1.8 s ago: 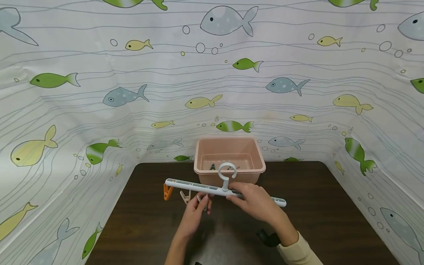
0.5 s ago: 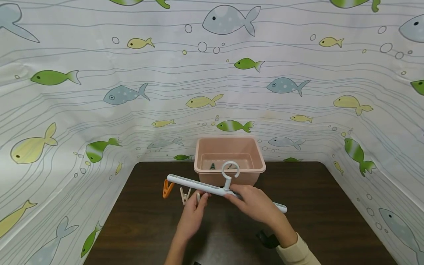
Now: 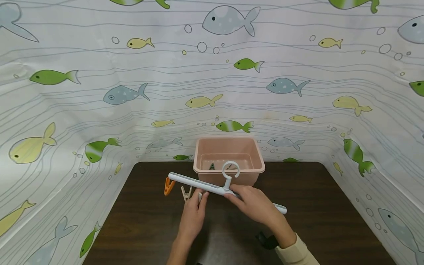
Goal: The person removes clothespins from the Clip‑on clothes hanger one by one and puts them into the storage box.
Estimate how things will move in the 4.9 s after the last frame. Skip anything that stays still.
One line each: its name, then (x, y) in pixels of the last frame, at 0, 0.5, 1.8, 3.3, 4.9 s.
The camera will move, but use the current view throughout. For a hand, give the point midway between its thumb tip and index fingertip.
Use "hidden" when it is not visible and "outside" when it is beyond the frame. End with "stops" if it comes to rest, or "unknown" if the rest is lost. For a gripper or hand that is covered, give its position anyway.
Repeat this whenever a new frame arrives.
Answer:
white clip-on clothes hanger: (225, 191) (225, 193) (231, 189) (234, 185) (237, 184)
grey-white clothespin: (199, 197) (200, 197) (205, 195) (213, 165) hidden
beige clothespin: (186, 194) (184, 195) (193, 187) (195, 184) (198, 179)
orange clothespin: (168, 187) (167, 186) (175, 176) (174, 167) (176, 164)
left hand: (204, 197) (201, 197) (204, 196) (210, 163) (211, 157)
right hand: (223, 198) (222, 200) (229, 196) (231, 194) (233, 190)

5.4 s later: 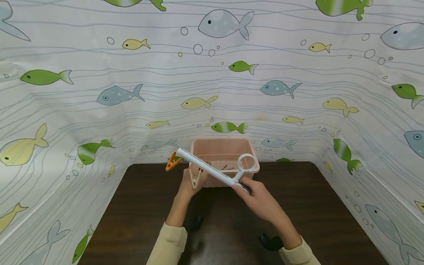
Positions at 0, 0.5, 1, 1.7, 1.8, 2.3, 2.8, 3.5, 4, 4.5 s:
white clip-on clothes hanger: (234, 183) (235, 183) (235, 183) (235, 186) (235, 185) (237, 187) (237, 189) (238, 187) (242, 187) (245, 188)
beige clothespin: (195, 179) (197, 179) (195, 176) (193, 178) (193, 178) (194, 178) (198, 179) (199, 179) (203, 172) (209, 157)
orange clothespin: (173, 163) (176, 163) (175, 164) (177, 168) (177, 167) (180, 168) (181, 170) (186, 171) (190, 169) (193, 170)
left hand: (207, 166) (195, 171) (201, 177) (201, 179) (201, 179) (200, 181) (200, 183) (199, 180) (201, 172) (200, 169)
right hand: (230, 189) (232, 190) (231, 190) (233, 193) (233, 193) (235, 194) (234, 198) (236, 196) (239, 194) (242, 194)

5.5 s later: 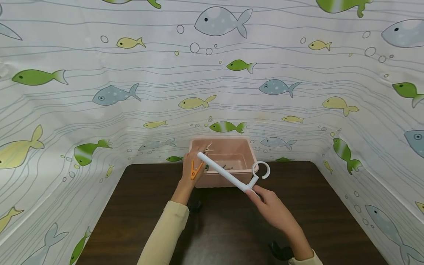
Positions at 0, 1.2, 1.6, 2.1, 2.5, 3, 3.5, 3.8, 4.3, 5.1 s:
white clip-on clothes hanger: (248, 188) (247, 187) (247, 188) (247, 195) (248, 195) (248, 196) (246, 196) (245, 197) (245, 197) (242, 201)
beige clothespin: (207, 149) (234, 164) stops
left hand: (205, 150) (198, 169) (200, 170) (199, 177) (198, 178) (196, 180) (193, 180) stops
right hand: (244, 196) (243, 193) (243, 194) (245, 203) (246, 205) (245, 204) (243, 204) (242, 204) (242, 206) (239, 209)

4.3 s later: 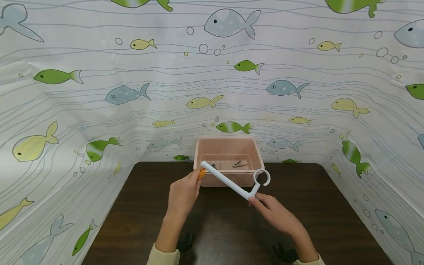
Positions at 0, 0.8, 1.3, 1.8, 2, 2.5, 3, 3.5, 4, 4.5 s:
white clip-on clothes hanger: (250, 197) (248, 200) (258, 192) (261, 195) (262, 196) (262, 197) (262, 197) (258, 197) (246, 208) (233, 216)
orange clothespin: (201, 174) (201, 176) (197, 174) (209, 161) (213, 152) (218, 149) hidden hidden hidden hidden
left hand: (198, 176) (198, 179) (196, 175) (207, 160) (211, 154) (214, 148) (210, 147) (206, 152) (227, 196) (221, 217)
right hand: (247, 205) (245, 208) (254, 201) (256, 203) (258, 204) (258, 205) (258, 205) (255, 206) (244, 217) (231, 224)

